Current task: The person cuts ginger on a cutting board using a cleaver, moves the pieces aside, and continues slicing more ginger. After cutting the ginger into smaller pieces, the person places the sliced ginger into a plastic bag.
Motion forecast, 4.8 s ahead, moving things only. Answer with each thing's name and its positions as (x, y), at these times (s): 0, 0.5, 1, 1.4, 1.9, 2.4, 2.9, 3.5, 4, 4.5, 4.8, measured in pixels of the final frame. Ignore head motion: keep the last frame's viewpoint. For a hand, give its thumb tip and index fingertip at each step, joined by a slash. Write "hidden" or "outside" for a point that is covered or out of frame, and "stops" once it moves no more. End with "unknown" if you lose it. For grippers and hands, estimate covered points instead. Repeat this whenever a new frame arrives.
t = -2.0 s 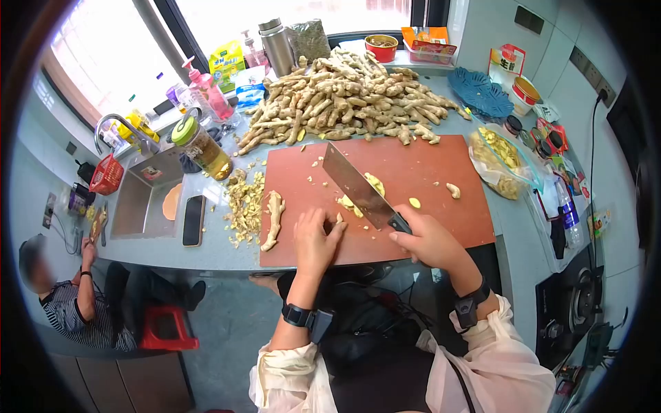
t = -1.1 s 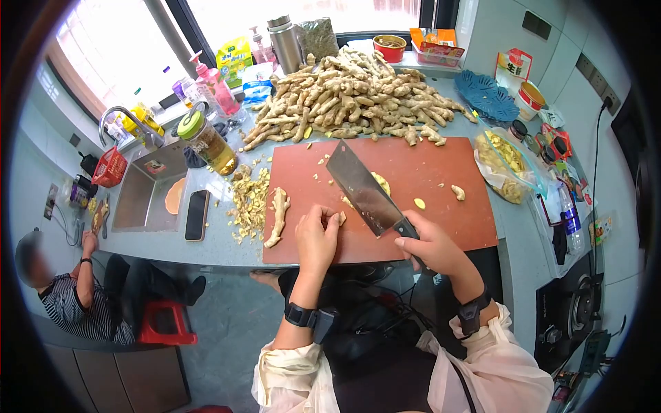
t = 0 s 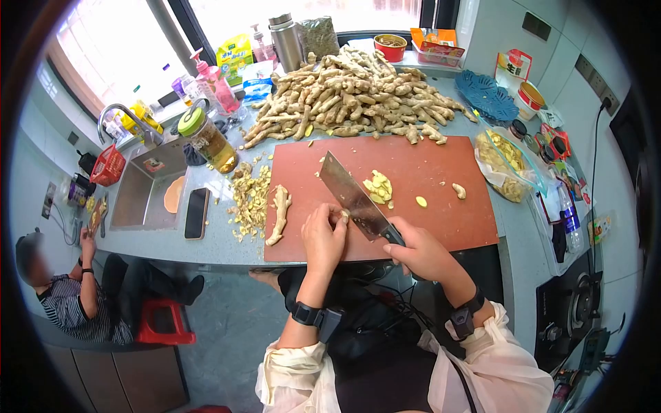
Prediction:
steel cleaver with black handle: (358, 200) (350, 199) (340, 193) (347, 197) (346, 200) (332, 191) (370, 167) (355, 221) (382, 185) stops
long ginger root: (280, 215) (280, 215) (280, 215) (280, 215) (280, 215) (280, 215) (280, 215) (280, 213) (286, 211) (314, 220) (319, 219)
left hand: (344, 218)/(335, 213) (342, 218)/(333, 217) (341, 220)/(335, 219) (340, 218)/(335, 218) (339, 218)/(334, 217) (339, 217)/(333, 218) (343, 215)/(338, 213) (291, 228)/(275, 212) (285, 233)/(276, 223) (300, 238)/(292, 219) (302, 236)/(299, 223)
right hand: (388, 248)/(386, 236) (386, 246)/(390, 234) (371, 233)/(369, 213) (382, 243)/(383, 230) (383, 243)/(385, 229) (363, 232)/(368, 216) (393, 218)/(387, 201) (400, 251)/(390, 237) (412, 227)/(405, 208) stops

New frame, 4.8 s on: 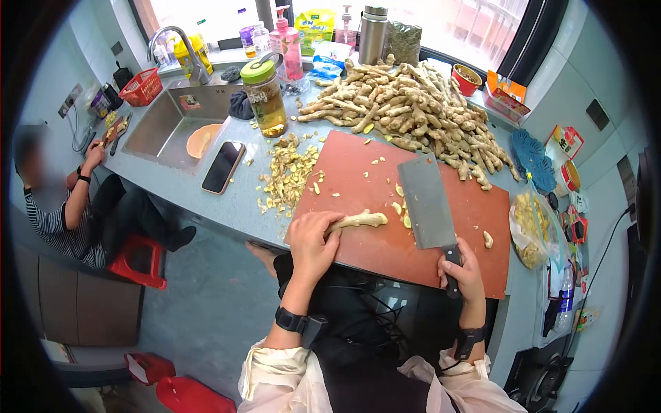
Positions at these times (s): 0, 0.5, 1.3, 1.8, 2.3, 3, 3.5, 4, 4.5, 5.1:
steel cleaver with black handle: (429, 210) (426, 207) (392, 202) (380, 190) (393, 201) (378, 195) (392, 202) stops
right hand: (443, 263)/(442, 240) (440, 262)/(440, 240) (426, 258)/(425, 231) (409, 241)/(410, 218) (428, 256)/(425, 232) (406, 248)/(411, 228) (423, 256)/(424, 233) (422, 258)/(424, 232) (416, 254)/(421, 234) (421, 257)/(423, 233)

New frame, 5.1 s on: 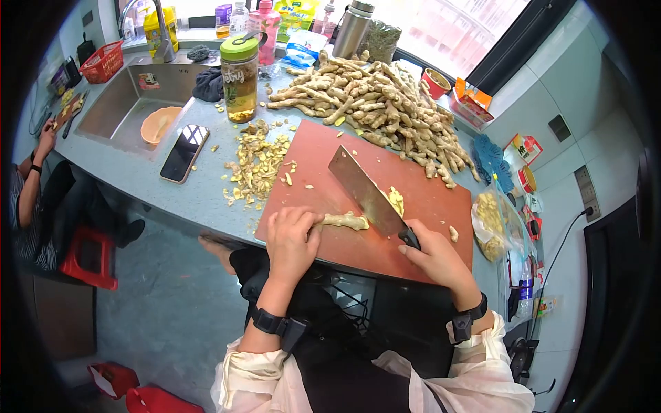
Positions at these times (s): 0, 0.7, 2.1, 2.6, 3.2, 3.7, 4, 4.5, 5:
steel cleaver with black handle: (370, 195) (359, 195) (364, 192) (366, 201) (348, 194) (368, 202) (366, 204) (351, 194) (367, 201)
right hand: (401, 250)/(402, 227) (389, 249)/(390, 226) (394, 247)/(396, 229) (398, 255)/(400, 235) (379, 246)/(382, 228) (402, 259)/(402, 236) (399, 259)/(402, 238) (381, 246)/(386, 228) (399, 259)/(400, 237)

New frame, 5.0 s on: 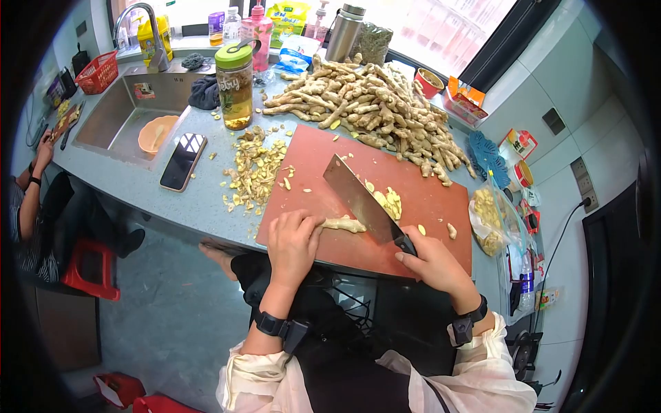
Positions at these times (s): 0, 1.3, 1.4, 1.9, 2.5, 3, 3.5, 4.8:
steel cleaver with black handle: (365, 202) (362, 203) (360, 205) (360, 195) (363, 206) (358, 208) (366, 213) (389, 215)
long ginger root: (341, 223) (337, 222) (329, 225) (323, 230) (341, 225) (342, 222) (346, 228) (356, 224)
right hand: (398, 257)/(399, 236) (394, 256)/(395, 232) (391, 253)/(390, 227) (386, 243)/(388, 217) (396, 259)/(396, 235) (393, 257)/(395, 238) (400, 263)/(407, 247) (417, 265)/(414, 251)

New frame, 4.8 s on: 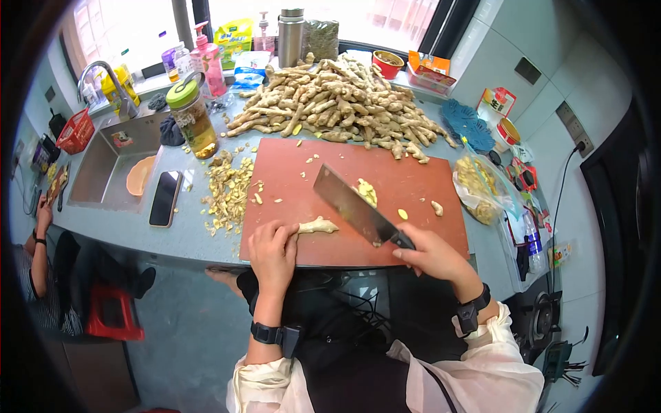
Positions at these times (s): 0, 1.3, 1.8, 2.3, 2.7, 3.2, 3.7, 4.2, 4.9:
steel cleaver with black handle: (357, 208) (430, 236) (397, 227) (385, 224) (382, 227) (381, 226) (454, 222) (505, 223) (500, 203)
pile of ginger slices: (367, 192) (367, 192) (367, 199) (368, 202) (372, 204) (374, 202) (453, 190) (513, 194) (498, 177)
left hand: (296, 235)/(294, 229) (344, 224)/(337, 177) (351, 217)/(353, 177) (362, 216)/(363, 184) (363, 209)/(371, 179) (330, 199)/(339, 179) (305, 208)/(306, 192) (325, 208)/(326, 192) (326, 213)/(328, 198)
right hand: (396, 253)/(392, 239) (436, 278)/(434, 271) (401, 271)/(399, 266) (385, 268)/(385, 260) (394, 264)/(389, 260) (399, 266)/(390, 260) (473, 271)/(460, 264) (518, 268)/(506, 256) (517, 220)/(507, 216)

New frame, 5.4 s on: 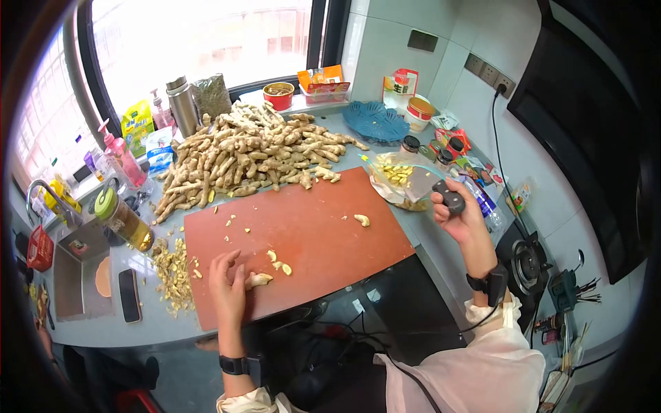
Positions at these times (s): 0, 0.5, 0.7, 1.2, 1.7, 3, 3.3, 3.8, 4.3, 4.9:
steel cleaver with black handle: (420, 184) (427, 189) (424, 209) (348, 275) (323, 287) (345, 257) (421, 218) (424, 209) (429, 186) (430, 197)
few loose ginger slices: (279, 262) (279, 262) (279, 262) (279, 264) (286, 268) (318, 235) (396, 188) (399, 185) hidden hidden
left hand: (239, 269)/(236, 253) (229, 277)/(226, 263) (232, 276)/(229, 263) (271, 266)/(268, 252) (278, 267)/(276, 262) (243, 263)/(241, 258) (220, 273)/(222, 270) (217, 275)/(220, 273) stops
right hand: (449, 177)/(443, 184) (468, 199)/(459, 204) (485, 229)/(466, 237) (406, 294)/(376, 288) (362, 323)/(349, 310) (390, 301)/(374, 287) (462, 271)/(443, 257) (470, 249)/(444, 236) (453, 214)/(441, 202) (444, 225)/(438, 198)

